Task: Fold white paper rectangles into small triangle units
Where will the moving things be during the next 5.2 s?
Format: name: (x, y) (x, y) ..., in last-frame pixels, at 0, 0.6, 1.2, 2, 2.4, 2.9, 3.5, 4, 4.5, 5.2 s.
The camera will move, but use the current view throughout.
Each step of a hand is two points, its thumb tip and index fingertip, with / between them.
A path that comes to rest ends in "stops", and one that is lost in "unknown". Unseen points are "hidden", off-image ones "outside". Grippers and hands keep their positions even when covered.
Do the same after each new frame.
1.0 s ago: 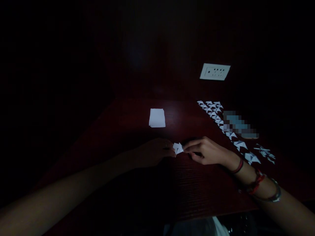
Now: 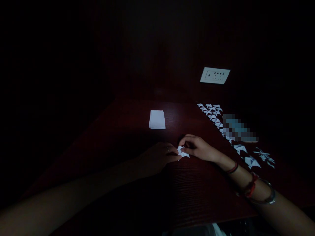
left hand: (171, 160)/(183, 159) (170, 161)/(182, 158) (171, 161)/(184, 158) (172, 163)/(183, 159) (173, 162)/(183, 159) (172, 162)/(183, 158) (173, 162)/(183, 158) (167, 159)/(183, 155) (167, 158)/(182, 151) (171, 160)/(184, 155)
right hand: (183, 150)/(180, 148) (185, 149)/(179, 149) (189, 154)/(182, 155) (187, 157)/(182, 155) (187, 157)/(181, 154) (190, 158)/(187, 155) (190, 159)/(185, 154) (191, 153)/(183, 146) (192, 146)/(190, 145) (186, 154)/(182, 153)

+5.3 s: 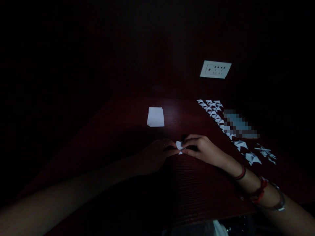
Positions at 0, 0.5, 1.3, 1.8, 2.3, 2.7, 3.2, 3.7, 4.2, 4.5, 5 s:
left hand: (169, 157)/(183, 152) (164, 156)/(179, 146) (164, 155)/(177, 143) (163, 154)/(176, 143) (166, 155)/(179, 150) (166, 155)/(180, 150) (165, 156)/(181, 150) stops
right hand: (184, 152)/(181, 150) (182, 153)/(183, 148) (185, 152)/(182, 142) (191, 157)/(184, 141) (187, 155)/(181, 149) (185, 153)/(181, 151) (187, 153)/(180, 151) (187, 151)/(181, 152) (187, 153)/(181, 153) (187, 153)/(182, 154) (192, 155)/(185, 157)

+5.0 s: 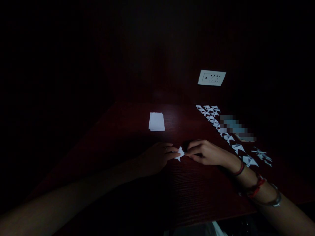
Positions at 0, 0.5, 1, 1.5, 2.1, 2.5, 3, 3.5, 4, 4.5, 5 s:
folded white paper star: (180, 153) (179, 154) (179, 155) (179, 154) (180, 154) (178, 153) (184, 153) (247, 147) (244, 118) (221, 110) (220, 113)
left hand: (167, 159)/(181, 155) (170, 158)/(181, 154) (171, 159)/(180, 155) (173, 160)/(181, 156) (172, 161)/(180, 156) (165, 152)/(174, 147) (166, 152)/(176, 147) (212, 143)/(223, 142) (217, 114)/(222, 111) (206, 110)/(211, 107) (206, 110)/(210, 107)
right hand: (192, 157)/(185, 159) (187, 154)/(181, 154) (186, 157)/(178, 151) (185, 156)/(180, 156) (187, 156)/(180, 145) (184, 158)/(177, 151) (191, 158)/(185, 151) (257, 154)/(247, 144) (250, 120)/(246, 116) (223, 110)/(221, 108) (223, 112)/(221, 110)

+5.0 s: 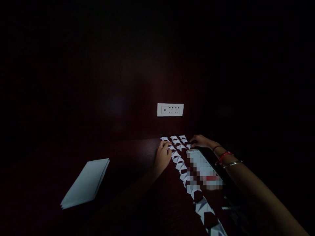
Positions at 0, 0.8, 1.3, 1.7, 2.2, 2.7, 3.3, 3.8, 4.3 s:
stack of white paper rectangles: (87, 183) (87, 183) (87, 183) (87, 183) (87, 183) (87, 183) (87, 183) (85, 186) (76, 185)
left hand: (168, 149)/(173, 144) (157, 167)/(158, 160) (25, 222)/(40, 203) outside/(49, 211) outside/(50, 209) outside/(50, 212) outside (39, 224)/(57, 197) (26, 228)/(45, 194)
right hand: (191, 144)/(190, 143) (189, 172)/(186, 171) (78, 215)/(88, 187) (72, 209)/(79, 201) (84, 195)/(85, 195) outside outside/(90, 228) (88, 177)/(95, 171) unknown

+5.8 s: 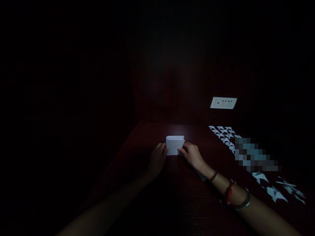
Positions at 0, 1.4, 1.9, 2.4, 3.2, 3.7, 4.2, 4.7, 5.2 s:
single white paper rectangle: (201, 174) (201, 174) (201, 174) (202, 171) (212, 179) stops
left hand: (167, 148)/(169, 146) (162, 153)/(168, 145) (175, 160)/(180, 151) (186, 178)/(193, 168) (189, 180)/(195, 173) (186, 173)/(188, 167) (186, 173)/(188, 167) (186, 173)/(189, 167) (186, 176)/(191, 168)

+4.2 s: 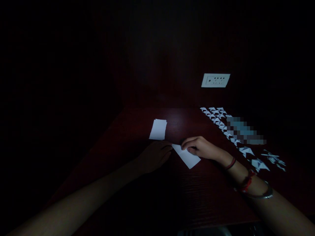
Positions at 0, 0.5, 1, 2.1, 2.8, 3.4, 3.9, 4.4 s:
left hand: (170, 154)/(174, 149) (171, 154)/(175, 148) (171, 157)/(177, 149) (171, 156)/(178, 149) (170, 159)/(179, 155) (169, 158)/(175, 151) stops
right hand: (190, 149)/(182, 152) (189, 149)/(182, 152) (189, 149)/(181, 153) (187, 151)/(180, 152) (183, 146)/(178, 144) (182, 148)/(179, 147) stops

